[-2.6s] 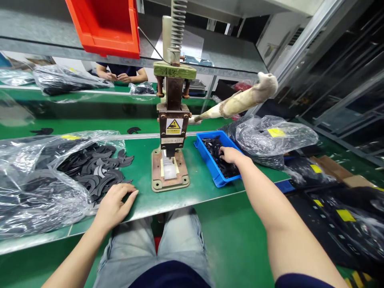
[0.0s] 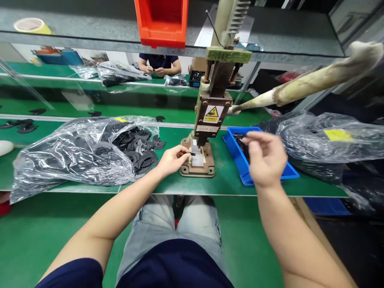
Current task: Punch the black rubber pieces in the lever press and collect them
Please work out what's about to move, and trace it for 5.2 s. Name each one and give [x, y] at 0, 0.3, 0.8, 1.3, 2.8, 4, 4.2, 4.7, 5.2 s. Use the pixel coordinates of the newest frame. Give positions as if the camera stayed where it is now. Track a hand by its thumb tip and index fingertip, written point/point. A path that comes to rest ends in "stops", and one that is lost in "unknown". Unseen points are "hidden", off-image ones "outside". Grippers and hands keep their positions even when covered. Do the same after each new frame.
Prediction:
press lever with taped handle: [294, 90] [296, 90] [243, 140] stops
black crescent rubber piece: hidden hidden hidden hidden [162, 146] [189, 152] [194, 153] stops
left hand: [191, 155]/[190, 155] [193, 152]/[195, 152] [194, 151]/[196, 152] [167, 134]/[169, 131] [159, 153]/[160, 147] [194, 147]/[187, 146] [198, 147]/[190, 148] [199, 149]/[194, 147] [162, 144]/[164, 138]
right hand: [251, 145]/[252, 133] [347, 79]/[313, 58] [241, 167]/[244, 173] stops

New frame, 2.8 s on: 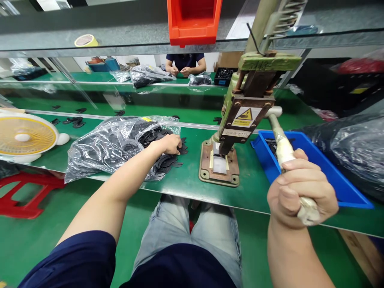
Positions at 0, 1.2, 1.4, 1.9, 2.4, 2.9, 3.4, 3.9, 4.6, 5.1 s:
press lever with taped handle: [285, 152] [287, 154] [288, 153] [286, 152] [286, 150] [285, 151] [285, 152] [286, 152] [321, 139] [367, 93]
narrow black strip: hidden hidden hidden hidden [219, 158] [219, 158] [219, 158] [219, 158] [219, 158] [221, 171]
black crescent rubber piece: [182, 148] [211, 158] [216, 160] [215, 160] [217, 158] [217, 158] [217, 158] [217, 158] [213, 159] [207, 180]
black crescent rubber piece: hidden hidden hidden hidden [181, 141] [185, 144] [206, 148] [213, 149] [212, 150] [211, 164]
left hand: [179, 154]/[180, 148] [216, 153]/[208, 150] [221, 153]/[212, 152] [222, 155]/[216, 152] [182, 145]/[185, 140] [186, 149]/[183, 146] [210, 152]/[202, 150] [216, 153]/[209, 154] [218, 154]/[208, 154] [216, 169]/[204, 169]
right hand: [283, 187]/[285, 193] [283, 187]/[286, 194] [284, 188]/[286, 194] [285, 188]/[286, 194] [284, 187]/[287, 194] [282, 187]/[288, 194] [281, 187]/[286, 191] [281, 187]/[286, 192] [333, 162]/[370, 138] [220, 179]/[223, 170]

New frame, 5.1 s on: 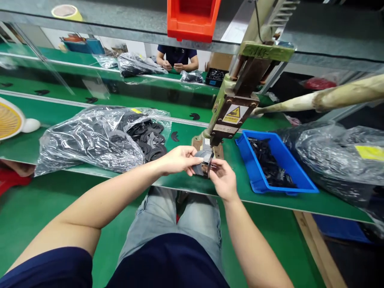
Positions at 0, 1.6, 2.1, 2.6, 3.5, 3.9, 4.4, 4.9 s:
press lever with taped handle: [318, 101] [318, 101] [318, 101] [318, 101] [318, 101] [318, 101] [318, 101] [326, 103]
narrow black strip: [210, 164] [221, 177] hidden hidden hidden hidden hidden hidden
black crescent rubber piece: [200, 169] [215, 180] hidden hidden hidden hidden hidden hidden
black crescent rubber piece: [203, 156] [215, 170] hidden hidden hidden hidden hidden hidden
narrow black strip: hidden hidden hidden hidden [278, 160] [213, 181] [208, 184] [207, 150]
left hand: [208, 160]/[196, 160] [213, 171]/[206, 173] [191, 168]/[188, 173] [191, 169]/[188, 173] [192, 171]/[187, 173] [207, 186]/[209, 176] [204, 189]/[208, 184] [201, 149]/[204, 150]
right hand: [210, 170]/[212, 162] [225, 178]/[222, 173] [242, 123]/[245, 122] [253, 120]/[257, 120] [279, 161]/[275, 158] [218, 188]/[225, 172] [210, 190]/[216, 175] outside/[371, 54]

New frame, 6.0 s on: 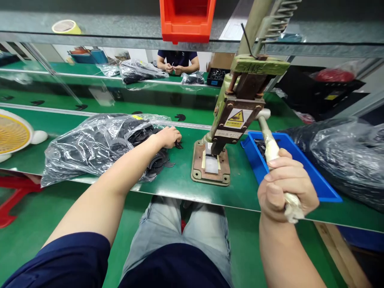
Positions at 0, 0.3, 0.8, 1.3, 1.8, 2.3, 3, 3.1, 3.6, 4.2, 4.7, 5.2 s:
black crescent rubber piece: [178, 145] [183, 146] [182, 147] [200, 151] [207, 159] [207, 160] [209, 158] [209, 158] [209, 158] [209, 158] [209, 158] [205, 160]
black crescent rubber piece: hidden hidden hidden hidden hidden hidden [166, 158] [168, 162] [180, 150] [200, 149] [204, 149] [204, 150]
left hand: [175, 146]/[179, 143] [179, 148]/[185, 144] [180, 152]/[182, 149] [201, 153]/[193, 151] [212, 152]/[203, 154] [213, 156]/[209, 153] [165, 164]/[170, 155] [164, 167]/[171, 158] [183, 155]/[178, 153] [203, 151]/[198, 150] [207, 153]/[201, 153] [207, 154]/[200, 153]

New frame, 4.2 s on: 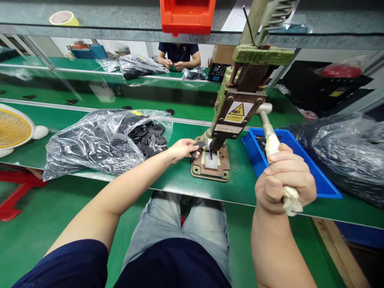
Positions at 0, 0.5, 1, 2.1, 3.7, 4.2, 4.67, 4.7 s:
press lever with taped handle: [272, 145] [273, 145] [273, 144] [351, 90] stops
narrow black strip: [211, 154] [211, 154] [211, 154] [210, 171] [237, 175] hidden hidden hidden
black crescent rubber piece: [209, 154] [209, 154] [205, 155] [199, 177] [224, 178] hidden hidden hidden
black crescent rubber piece: [200, 145] [205, 145] [205, 146] [202, 164] [231, 173] hidden hidden hidden
left hand: [203, 147]/[198, 146] [207, 148]/[201, 148] [207, 150]/[200, 148] [205, 169]/[195, 169] [209, 173]/[201, 175] [194, 173]/[192, 177] stops
right hand: [268, 178]/[272, 182] [269, 178]/[272, 181] [267, 177]/[271, 181] [210, 180]/[212, 169] [242, 180]/[239, 173] unknown

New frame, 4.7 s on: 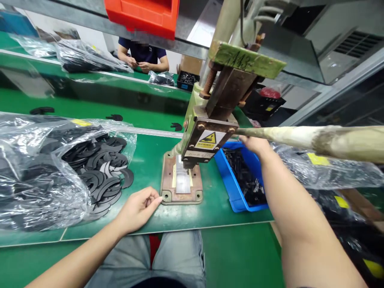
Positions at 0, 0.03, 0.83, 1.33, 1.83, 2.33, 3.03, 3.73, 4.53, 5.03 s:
press lever with taped handle: [315, 139] [315, 139] [315, 139] [315, 139] [315, 139] [355, 182] [244, 182] [244, 180] [246, 186] [249, 188]
narrow black strip: hidden hidden [252, 177] [189, 226] [187, 211] [182, 169] hidden hidden hidden hidden
black crescent rubber piece: hidden hidden hidden hidden hidden hidden hidden [115, 143] [129, 139] [161, 165]
left hand: [161, 198]/[158, 203] [161, 199]/[158, 203] [161, 199]/[156, 202] [185, 237]/[190, 226] [176, 214]/[179, 211] [174, 172]/[180, 169] [124, 151]/[127, 146] [107, 154]/[115, 142] [130, 146]/[130, 142] [165, 168]/[163, 163]
right hand: [238, 136]/[240, 135] [236, 141]/[239, 140] [249, 175]/[249, 172] [195, 229]/[193, 221] [201, 219]/[199, 204] unknown

